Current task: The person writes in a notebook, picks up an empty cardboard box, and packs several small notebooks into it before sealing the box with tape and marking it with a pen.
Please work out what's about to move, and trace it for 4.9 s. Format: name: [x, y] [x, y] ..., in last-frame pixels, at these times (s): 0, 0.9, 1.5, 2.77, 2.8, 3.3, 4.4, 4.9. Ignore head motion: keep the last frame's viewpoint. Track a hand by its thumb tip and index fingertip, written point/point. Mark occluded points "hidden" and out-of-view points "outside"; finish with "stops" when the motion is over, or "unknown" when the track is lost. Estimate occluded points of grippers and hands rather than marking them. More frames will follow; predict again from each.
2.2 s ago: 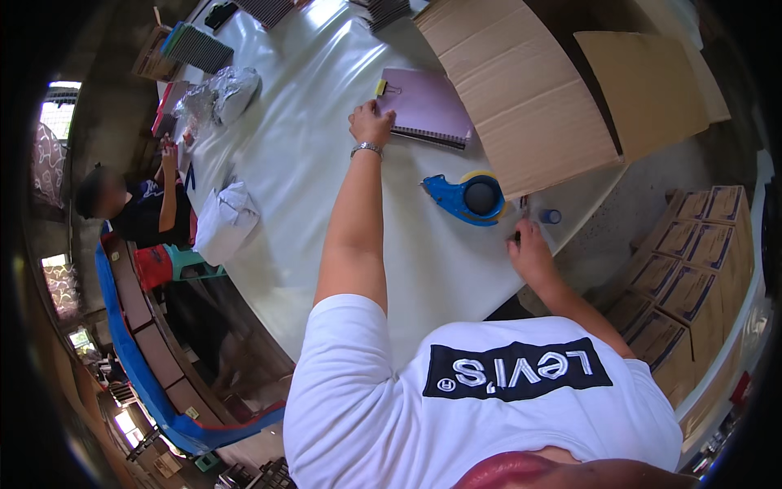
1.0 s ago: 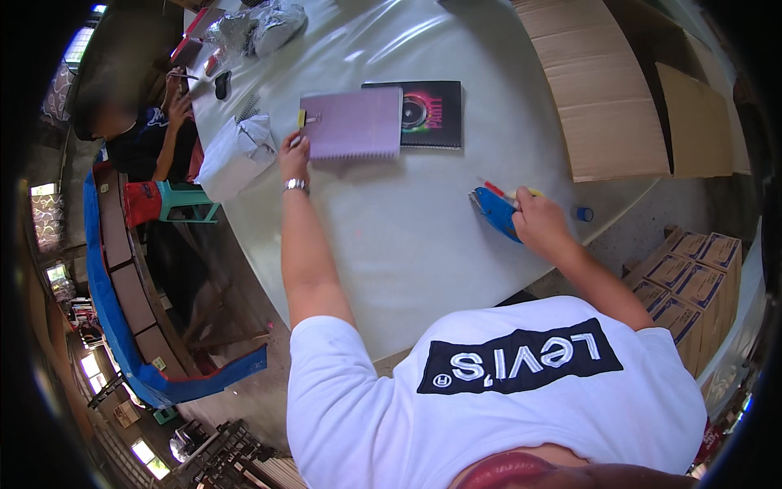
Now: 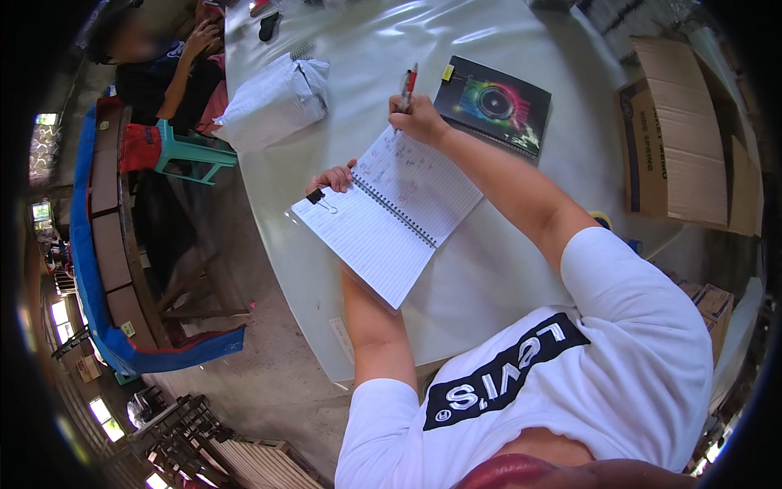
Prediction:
lilac spiral notebook with binder clip: [389, 210] [388, 206] [504, 120] [502, 113] stops
red pen: [407, 93] [428, 88] [506, 105] [685, 218] [685, 218] hidden hidden hidden
open cardboard box: [684, 141] [684, 141] [684, 141] [704, 175] [704, 172] [706, 166] [704, 158] [705, 166]
left hand: [315, 179]/[336, 194] [312, 172]/[333, 186] outside/[405, 8] [701, 174]/[692, 174] [700, 174]/[692, 173] [727, 192]/[716, 185] [744, 190]/[734, 194] unknown
right hand: [394, 115]/[396, 117] [405, 115]/[406, 118] [519, 127]/[522, 116] [725, 301]/[732, 291] [722, 300]/[729, 288] [737, 232]/[744, 191] [724, 92]/[724, 85] unknown

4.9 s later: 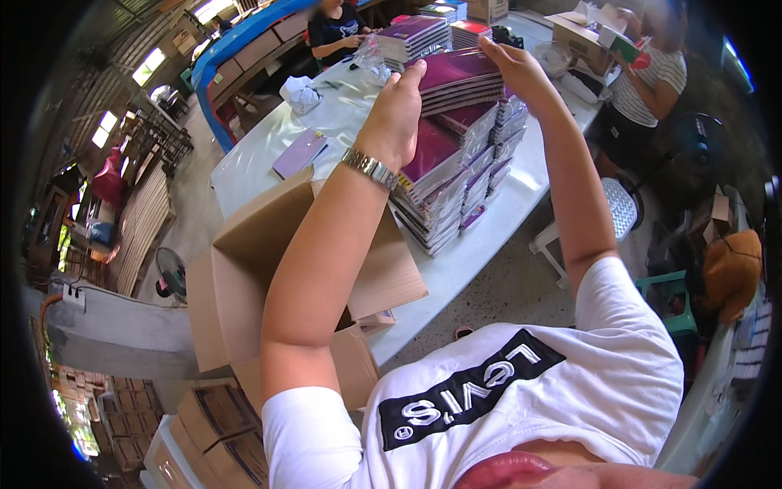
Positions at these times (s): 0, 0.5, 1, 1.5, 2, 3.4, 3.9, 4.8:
wrapped pack of purple notebooks: [455, 76] [403, 125] [326, 166] [284, 268] [272, 298] stops
wrapped pack of purple notebooks: hidden [425, 161] [361, 203] [223, 310] [236, 250] hidden [305, 275] [305, 275]
wrapped pack of purple notebooks: hidden [431, 186] [413, 196] [195, 319] [201, 273] [283, 271] [354, 242] hidden
wrapped pack of purple notebooks: hidden hidden hidden [398, 188] [398, 188] [398, 188] [398, 188] [425, 181]
left hand: [416, 62]/[425, 70] [375, 106]/[372, 104] [291, 164]/[335, 131] [172, 340]/[187, 298] [178, 284]/[191, 260] [207, 283]/[216, 268] [214, 290]/[213, 272] [419, 161]/[424, 175]
right hand: [479, 44]/[480, 55] [488, 161]/[486, 145] [461, 154]/[439, 137] [262, 250]/[276, 227] [231, 221]/[233, 225] [255, 265]/[251, 230] [348, 294]/[334, 259] [469, 198]/[455, 207]

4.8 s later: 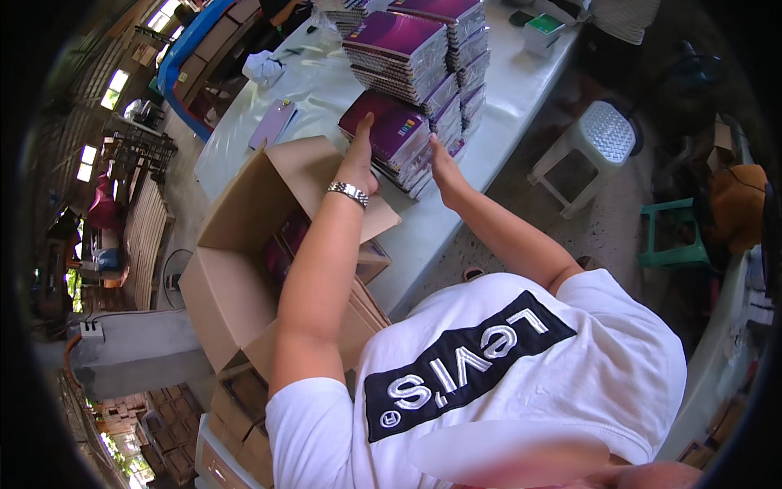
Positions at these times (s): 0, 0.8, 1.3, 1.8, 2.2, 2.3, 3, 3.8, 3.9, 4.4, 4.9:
wrapped pack of purple notebooks: [385, 126] [260, 209] [301, 297] [293, 300] stops
wrapped pack of purple notebooks: [401, 156] [230, 263] [196, 328] [238, 264] [324, 272] [317, 276] stops
wrapped pack of purple notebooks: [407, 174] [214, 294] [188, 363] [210, 271] [230, 257] [239, 256] [338, 255] stops
wrapped pack of purple notebooks: [393, 43] [393, 43] [393, 43] [393, 43] [393, 43] [393, 43] [393, 43] [393, 43] [393, 43] [393, 43] [348, 72]
wrapped pack of purple notebooks: hidden hidden hidden hidden hidden hidden hidden [393, 70] [393, 70] [400, 74] [383, 84]
left hand: [371, 107]/[384, 120] [178, 324]/[188, 271] [181, 383]/[177, 347] [175, 300]/[181, 283] [191, 285]/[200, 268] [197, 284]/[208, 268] [229, 279]/[236, 259] [325, 267]/[321, 270] [320, 265]/[317, 267] [331, 54]/[356, 82] [315, 80]/[351, 67]
right hand: [437, 134]/[427, 146] [201, 229]/[210, 157] [314, 301]/[325, 295] [208, 259]/[233, 244] [329, 286]/[339, 267] [293, 269]/[310, 259] [264, 241]/[242, 208] [535, 128]/[532, 124] [509, 123]/[507, 120] [438, 85]/[450, 87] [408, 96]/[424, 83]

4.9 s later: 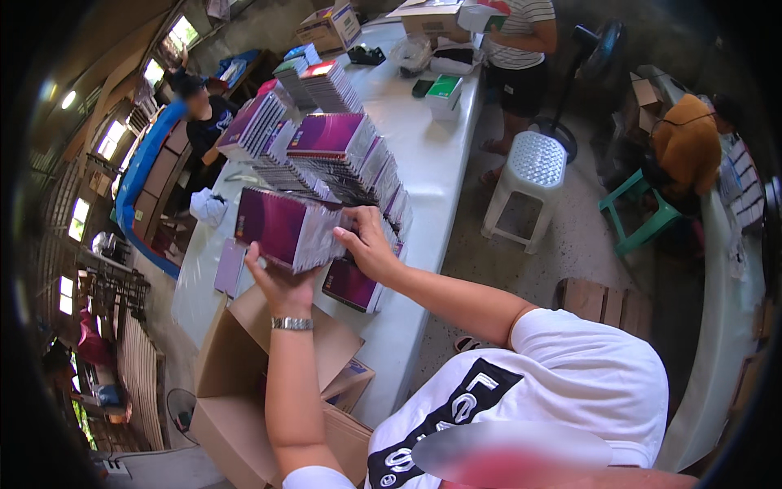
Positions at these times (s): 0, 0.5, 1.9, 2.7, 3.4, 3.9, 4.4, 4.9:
wrapped pack of purple notebooks: [275, 226] [251, 338] [260, 403] [260, 403] hidden hidden hidden hidden
wrapped pack of purple notebooks: [305, 236] [231, 366] [269, 389] [280, 367] hidden hidden hidden hidden
wrapped pack of purple notebooks: [328, 238] [215, 386] [207, 462] [224, 480] hidden hidden hidden hidden
wrapped pack of purple notebooks: hidden hidden hidden hidden [340, 236] [340, 236] [350, 225] [371, 228]
wrapped pack of purple notebooks: hidden hidden hidden hidden hidden [361, 263] [371, 255] [348, 239]
left hand: [249, 244]/[278, 217] [192, 409]/[206, 358] [197, 480]/[193, 464] outside/[205, 482] [262, 364]/[245, 346] [314, 360]/[290, 340] [224, 314]/[232, 306] [374, 225]/[364, 241]
right hand: [333, 232]/[345, 211] [227, 351]/[222, 301] [274, 389]/[246, 357] [275, 362]/[284, 337] [227, 342]/[203, 327] [383, 220]/[390, 206] [376, 263]/[395, 209] [396, 279]/[416, 216]

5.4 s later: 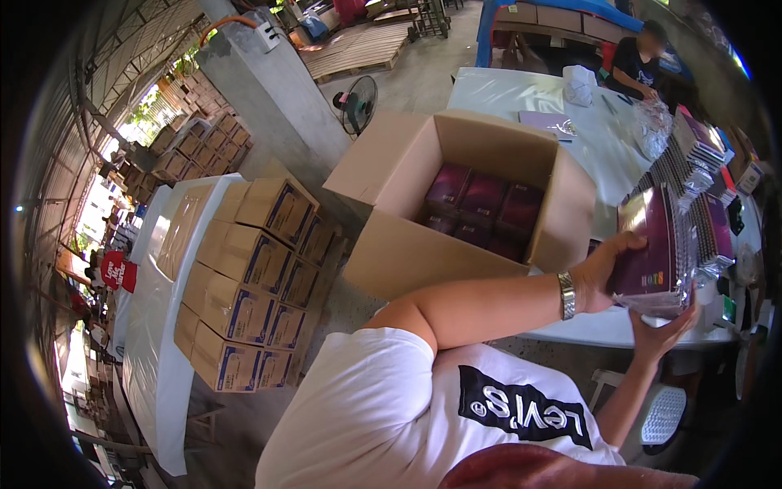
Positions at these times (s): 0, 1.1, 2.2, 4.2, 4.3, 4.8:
wrapped pack of purple notebooks: [648, 244] [431, 212] [438, 212] hidden hidden hidden
wrapped pack of purple notebooks: [678, 251] [374, 148] hidden hidden hidden hidden
wrapped pack of purple notebooks: [709, 238] [331, 151] hidden hidden hidden hidden
wrapped pack of purple notebooks: hidden hidden hidden [422, 130] [398, 133] [492, 165]
wrapped pack of purple notebooks: hidden hidden hidden [378, 116] [360, 126] [417, 114]
left hand: [645, 238]/[663, 243] [313, 148]/[350, 134] [498, 157]/[501, 150] [351, 131]/[405, 121] [323, 139]/[377, 120] [395, 116]/[408, 108]
right hand: [646, 301]/[695, 303] [436, 219]/[450, 237] [510, 222]/[521, 194] [451, 176]/[464, 173] [440, 178]/[450, 182] [486, 148]/[524, 146]

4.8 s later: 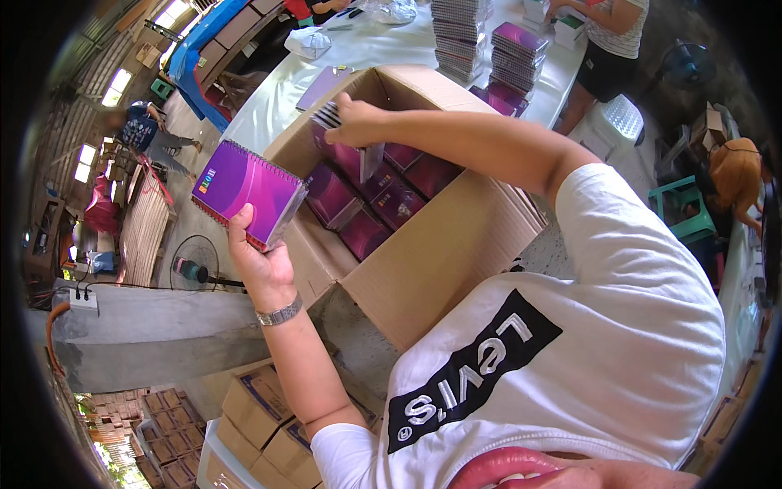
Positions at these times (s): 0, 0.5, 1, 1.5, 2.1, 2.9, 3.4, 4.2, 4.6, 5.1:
open cardboard box: [385, 202] [385, 202] [385, 202] [385, 202] [385, 202] [385, 202] [385, 202] [353, 251] [410, 205] [402, 181]
wrapped pack of purple notebooks: [348, 144] [364, 161] [364, 161] [364, 161] [364, 161] [364, 161] [364, 161] hidden hidden hidden
wrapped pack of purple notebooks: [248, 193] [346, 116] [368, 155] hidden hidden [507, 61] [507, 61] hidden hidden hidden
wrapped pack of purple notebooks: [519, 40] [519, 40] [508, 43] [489, 57] [497, 64] [550, 51] [544, 76] [463, 111] [378, 135] [305, 223]
wrapped pack of purple notebooks: [517, 61] [517, 61] [513, 61] [510, 61] [557, 47] [555, 15] [529, 33] hidden hidden [375, 156]
left hand: [243, 207]/[240, 191] [300, 123]/[292, 131] [388, 191]/[367, 146] [360, 128]/[351, 136] [505, 45]/[517, 50] [634, 62]/[573, 9] [385, 294]/[368, 297] [298, 282]/[303, 274] [311, 280]/[320, 274] [240, 228]/[266, 184]
right hand: [326, 143]/[343, 108] [342, 124]/[323, 84] [507, 45]/[520, 18] [510, 76]/[537, 43] [559, 75]/[561, 59] [635, 73]/[624, 23] [623, 66]/[621, 27] [566, 103]/[594, 78] [483, 131]/[535, 98] [387, 166]/[344, 125]

